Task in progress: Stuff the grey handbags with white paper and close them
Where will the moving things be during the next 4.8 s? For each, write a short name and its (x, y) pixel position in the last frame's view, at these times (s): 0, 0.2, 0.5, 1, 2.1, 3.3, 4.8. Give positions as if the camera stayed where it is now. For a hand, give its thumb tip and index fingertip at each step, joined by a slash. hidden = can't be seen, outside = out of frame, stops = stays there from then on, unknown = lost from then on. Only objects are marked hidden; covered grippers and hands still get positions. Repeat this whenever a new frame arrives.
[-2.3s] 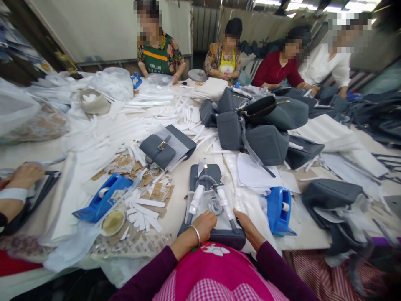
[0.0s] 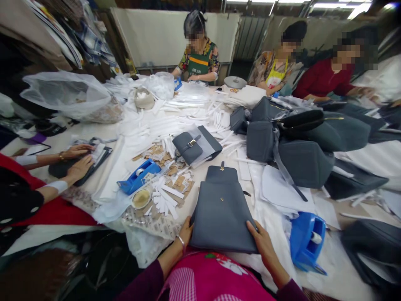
grey handbag with buckle flap: (222, 212) (223, 215) (225, 220) (224, 224) (223, 210) stops
right hand: (248, 223)/(247, 220) (249, 226)/(249, 224) (230, 214)/(220, 201) (202, 212)/(200, 214) (202, 201)/(199, 195) (245, 205)/(247, 197) (241, 196)/(245, 193)

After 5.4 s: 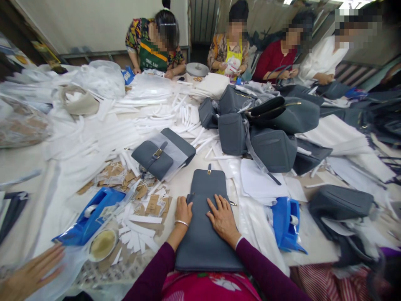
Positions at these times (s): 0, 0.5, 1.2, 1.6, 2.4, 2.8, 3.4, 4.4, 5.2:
left hand: (190, 202)/(189, 200) (198, 196)/(195, 193) (200, 197)/(204, 191) (202, 196)/(207, 189) (210, 220)/(213, 200) (211, 221)/(215, 206) (212, 220)/(216, 205) unknown
right hand: (210, 213)/(208, 200) (209, 213)/(207, 199) (209, 211)/(208, 198) (209, 211)/(209, 198) (211, 210)/(212, 198) (224, 228)/(217, 228) (287, 254)/(271, 252) (262, 182)/(259, 182) unknown

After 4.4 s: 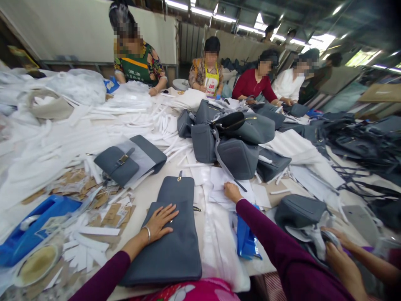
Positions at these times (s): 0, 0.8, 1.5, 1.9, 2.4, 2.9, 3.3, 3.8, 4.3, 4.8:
thin white paper sheet: (228, 186) (227, 186) (226, 186) (226, 186) (228, 186) (178, 205) (164, 212) (163, 215) stops

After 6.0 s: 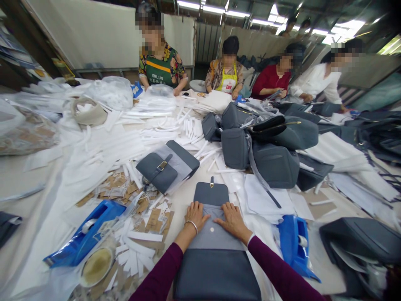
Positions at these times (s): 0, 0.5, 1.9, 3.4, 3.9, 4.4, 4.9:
grey handbag with buckle flap: (214, 245) (214, 245) (214, 245) (214, 258) (215, 263) (217, 259) (218, 255)
thin white paper sheet: (214, 227) (214, 228) (215, 229) (211, 248) (212, 250) (213, 247) (214, 247)
left hand: (209, 215)/(203, 209) (208, 214)/(203, 212) (215, 235)/(219, 217) unknown
right hand: (214, 219)/(221, 211) (215, 219)/(221, 212) (225, 214)/(222, 214) (219, 243)/(209, 235) (212, 241)/(210, 237) (215, 233)/(211, 233) (218, 238)/(211, 233)

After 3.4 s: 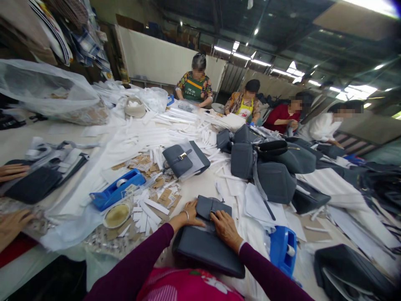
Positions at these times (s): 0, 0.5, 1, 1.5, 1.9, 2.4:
right hand: (217, 224)/(210, 215) (212, 219)/(211, 217) (215, 215)/(212, 216) (217, 221)/(211, 217) (218, 225)/(210, 223) (213, 223)/(210, 213)

